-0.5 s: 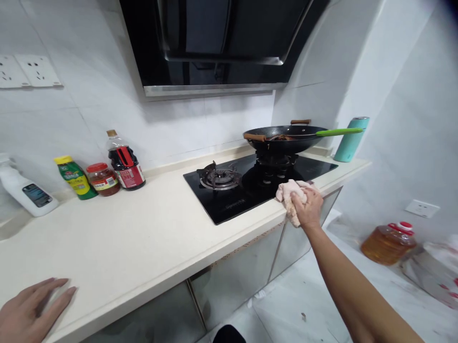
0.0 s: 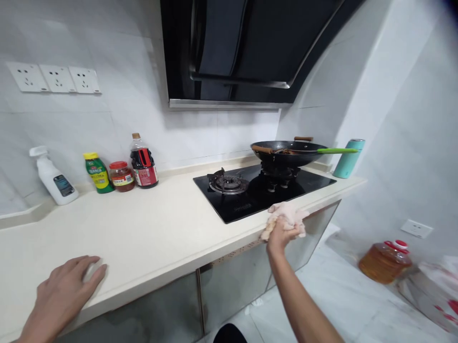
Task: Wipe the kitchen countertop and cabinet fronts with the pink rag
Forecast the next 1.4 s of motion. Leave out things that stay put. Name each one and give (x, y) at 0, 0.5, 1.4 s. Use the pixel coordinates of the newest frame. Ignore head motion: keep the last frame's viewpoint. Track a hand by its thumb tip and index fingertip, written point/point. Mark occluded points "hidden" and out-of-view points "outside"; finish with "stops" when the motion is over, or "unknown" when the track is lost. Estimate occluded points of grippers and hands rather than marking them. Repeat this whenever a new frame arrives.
pink rag: (285, 220) (267, 235) (229, 266)

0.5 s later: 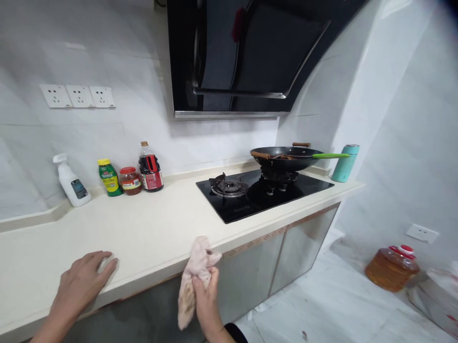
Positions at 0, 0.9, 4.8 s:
pink rag: (266, 234) (230, 263) hidden

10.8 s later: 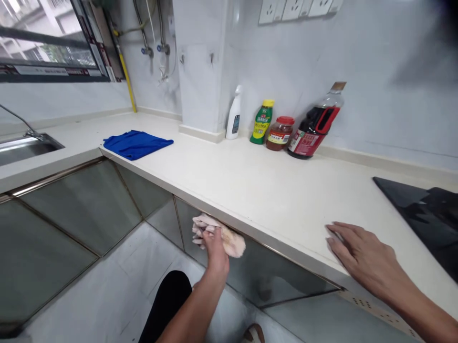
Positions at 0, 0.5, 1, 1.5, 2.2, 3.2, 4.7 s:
pink rag: (218, 236) (275, 295) (201, 188) (234, 202) (250, 221) (285, 226) (341, 266)
left hand: (218, 229)/(214, 229) (270, 280)/(257, 267) (214, 205)/(205, 184) (248, 217)/(243, 201) (245, 244)/(239, 223) (300, 253)/(302, 227) (323, 291)/(356, 266)
right hand: (330, 241)/(325, 231) (329, 240)/(322, 230) (326, 237)/(318, 227) (325, 236)/(316, 228) (334, 238)/(321, 232) (328, 237)/(317, 230) (414, 261)/(394, 243)

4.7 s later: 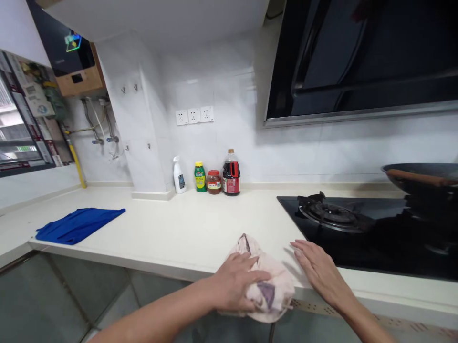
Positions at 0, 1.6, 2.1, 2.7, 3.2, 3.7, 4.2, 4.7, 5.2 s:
pink rag: (263, 281) (185, 252) (128, 249) (164, 267) (172, 262) (280, 280) (265, 285) (197, 243) hidden
left hand: (259, 313)/(270, 276) (190, 262)/(189, 242) (130, 250)/(132, 241) (158, 294)/(170, 271) (154, 283)/(167, 254) (276, 313)/(278, 270) (226, 281)/(226, 251) (179, 239)/(180, 232) (184, 242)/(182, 240)
right hand: (296, 256)/(290, 247) (289, 264)/(289, 262) unknown

